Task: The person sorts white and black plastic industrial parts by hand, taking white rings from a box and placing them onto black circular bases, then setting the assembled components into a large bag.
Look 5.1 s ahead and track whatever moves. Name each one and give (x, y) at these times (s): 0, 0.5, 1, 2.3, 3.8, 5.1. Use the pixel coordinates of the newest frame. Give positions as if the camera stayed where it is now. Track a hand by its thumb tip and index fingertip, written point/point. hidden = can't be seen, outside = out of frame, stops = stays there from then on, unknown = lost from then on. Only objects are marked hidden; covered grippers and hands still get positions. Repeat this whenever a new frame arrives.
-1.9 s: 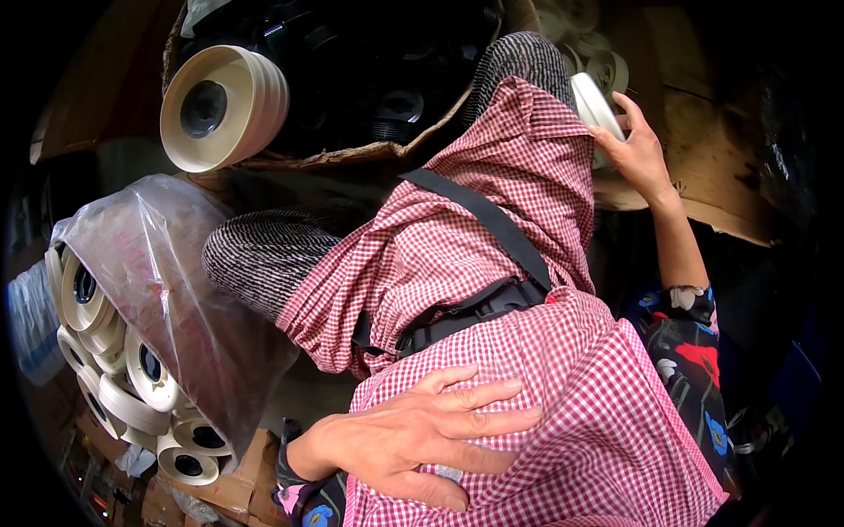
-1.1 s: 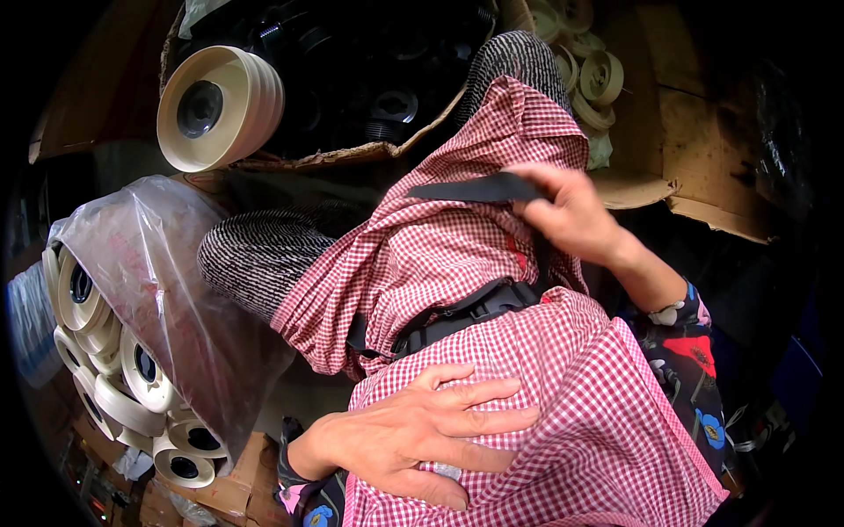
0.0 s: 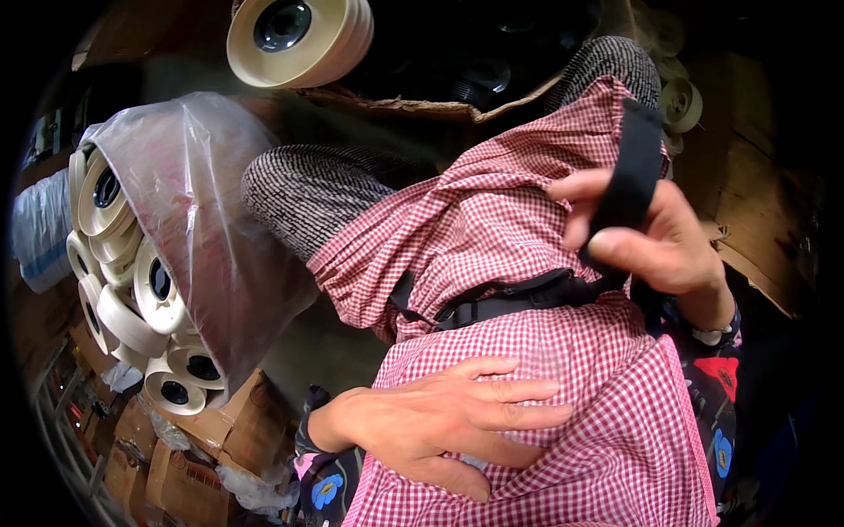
left hand: (477, 503)/(507, 468) (481, 489)/(508, 455) (487, 489)/(545, 446) (510, 481)/(566, 444) (463, 195)/(464, 199) (520, 142)/(513, 141)
right hand: (601, 239)/(564, 192) (620, 303)/(591, 279) (515, 309)/(520, 298) (494, 287)/(486, 261) (682, 91)/(679, 86) (607, 142)/(611, 142)

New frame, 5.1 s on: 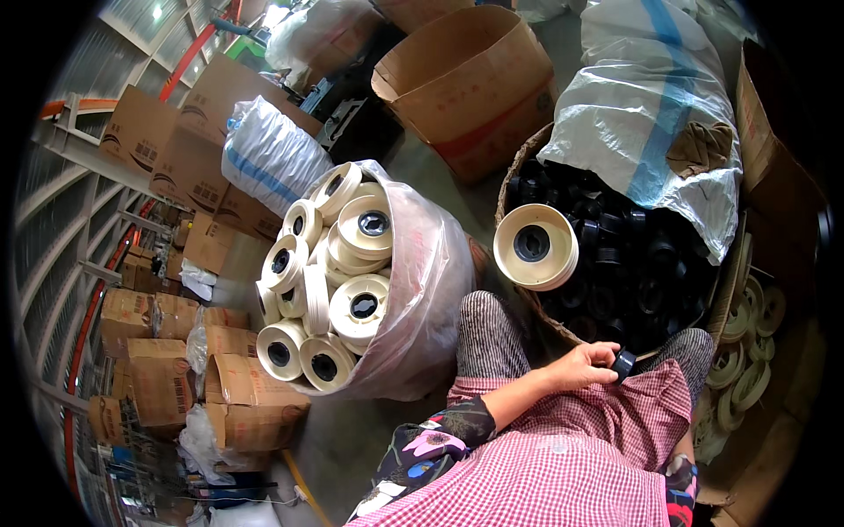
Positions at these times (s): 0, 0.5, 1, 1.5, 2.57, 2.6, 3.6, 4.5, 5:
stack of cream rings with black hubs: (535, 246) (535, 246) (535, 246) (535, 246) (535, 246) (535, 246) (535, 246) (493, 258) (288, 334)
black threaded hub: (622, 365) (629, 363) (609, 369) (601, 375) (608, 374) (609, 372) (540, 232) (458, 287) hidden
cream plastic ring: hidden (769, 367) (628, 367) (612, 381) (621, 381) (622, 380) (546, 232) (460, 285) (301, 381)
left hand: (612, 378)/(610, 376) (623, 372)/(626, 343) (607, 392)/(621, 341) (609, 390)/(621, 346) (605, 399)/(621, 340) (605, 398)/(624, 339) (568, 264)/(545, 213) (504, 317)/(427, 277) (296, 394)/(303, 354)
right hand: (690, 404)/(695, 405) (788, 381)/(784, 364) (638, 376)/(643, 349) (610, 405)/(623, 364) (634, 379)/(618, 385) (633, 384)/(616, 396) (592, 237)/(583, 251) (534, 249)/(534, 212) (309, 384)/(263, 350)

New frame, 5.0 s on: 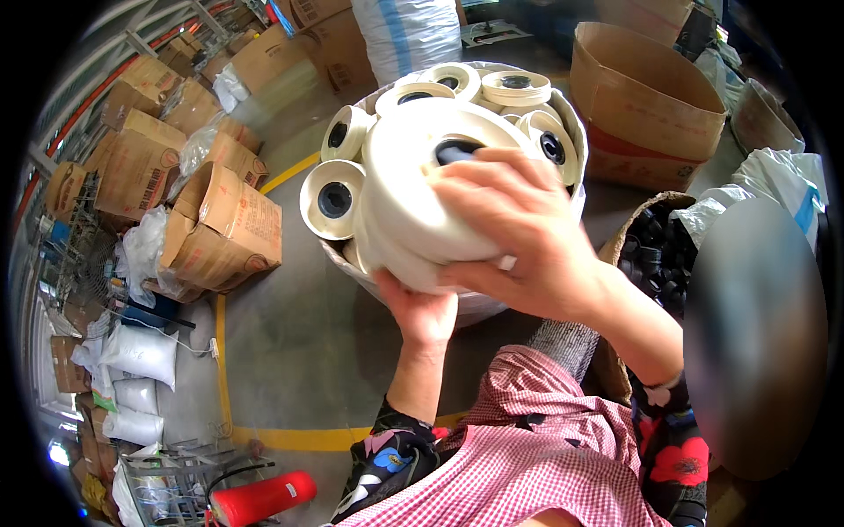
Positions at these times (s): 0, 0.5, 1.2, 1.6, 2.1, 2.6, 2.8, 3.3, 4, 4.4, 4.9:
stack of cream rings with black hubs: (442, 184) (408, 190) (422, 164) stops
cream plastic ring: (415, 257) (388, 244) hidden hidden hidden hidden hidden hidden hidden hidden hidden
cream plastic ring: hidden hidden hidden hidden hidden (668, 474) (720, 466) (717, 316) (710, 326) stops
left hand: (371, 267)/(401, 217) (421, 253)/(348, 241) (626, 324)/(640, 294) (619, 343)/(619, 322) (627, 334)/(624, 317) (630, 349)/(632, 336) (642, 353)/(641, 345) (651, 341)/(645, 333) (642, 355)/(638, 345) stops
right hand: (461, 277)/(443, 184) (438, 223)/(419, 170) (727, 429)/(733, 426) (625, 482)/(626, 489) (648, 479)/(644, 486) (674, 474)/(670, 483) (723, 474)/(723, 475) (698, 326)/(717, 327) (708, 325)/(708, 322) stops

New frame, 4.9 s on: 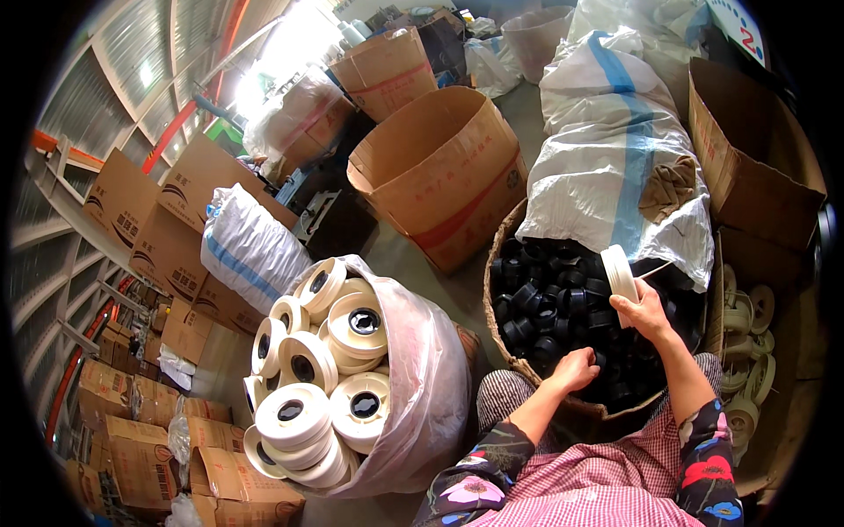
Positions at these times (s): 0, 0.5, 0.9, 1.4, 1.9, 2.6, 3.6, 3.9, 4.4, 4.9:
cream plastic ring: (620, 285) (619, 284) (617, 284) (616, 284) (610, 286) (590, 321) (766, 339) (757, 391) (631, 284) (611, 294)
right hand: (614, 297)/(619, 289) (613, 301)/(618, 289) (611, 304)/(617, 291) (609, 305)/(616, 293) (603, 309)/(610, 295) (617, 345)/(597, 323) (763, 332)/(762, 334) (750, 373)/(757, 376) (631, 316)/(633, 285) (621, 302)/(611, 287)

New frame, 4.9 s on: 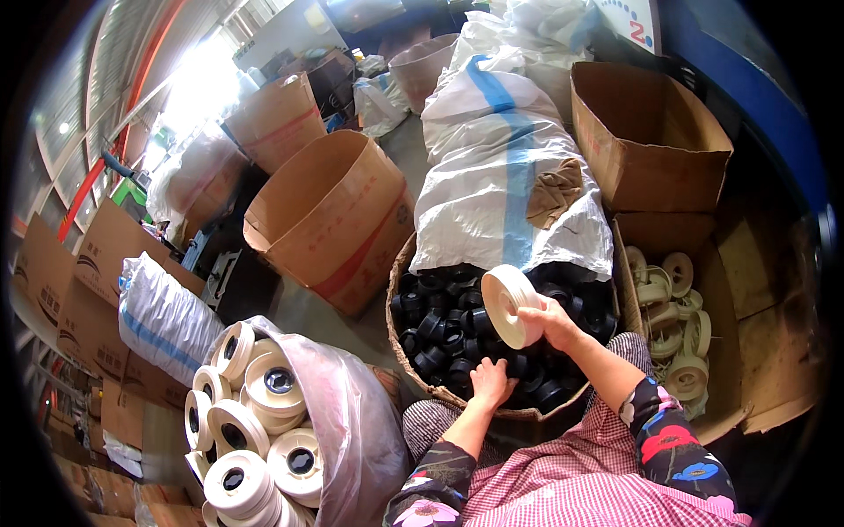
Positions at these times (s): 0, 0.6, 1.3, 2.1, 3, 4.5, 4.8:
cream plastic ring: (512, 306) (516, 312) (494, 331) (509, 329) (482, 340) (446, 329) (444, 332)
black threaded hub: hidden (481, 332) (482, 343) (490, 346) (487, 343) (426, 353) (423, 359)
left hand: (516, 380)/(503, 362) (479, 336)/(478, 335) (490, 338)/(479, 319) (489, 337)/(494, 321) (497, 334)/(495, 322) (439, 362)/(417, 339) (431, 371)/(421, 348)
right hand: (523, 311)/(511, 298) (525, 313)/(508, 303) (510, 339)/(498, 308) (525, 345)/(507, 330) (519, 325)/(518, 334) (500, 349)/(503, 364) (505, 359)/(508, 372)

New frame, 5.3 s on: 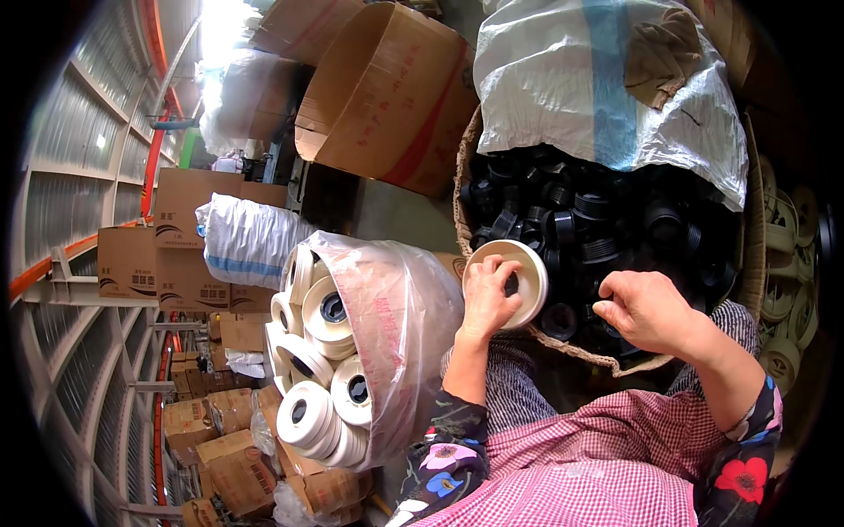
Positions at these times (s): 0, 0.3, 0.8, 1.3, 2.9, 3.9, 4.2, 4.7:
cream plastic ring: (505, 283) (509, 288) (497, 305) stops
black threaded hub: (506, 282) (516, 278) (480, 297) stops
left hand: (513, 294)/(518, 266) (531, 276)/(522, 256) (605, 290)/(605, 250) (601, 275)/(596, 244) (565, 275)/(548, 233) (588, 286)/(578, 236) (575, 294)/(567, 249) (577, 287)/(580, 259)
right hand: (602, 307)/(612, 300) (611, 312)/(619, 296) (628, 308)/(631, 287) (634, 311)/(637, 289) (587, 313)/(591, 291) (753, 193)/(753, 183) (761, 279)/(762, 268) (769, 363)/(770, 368)

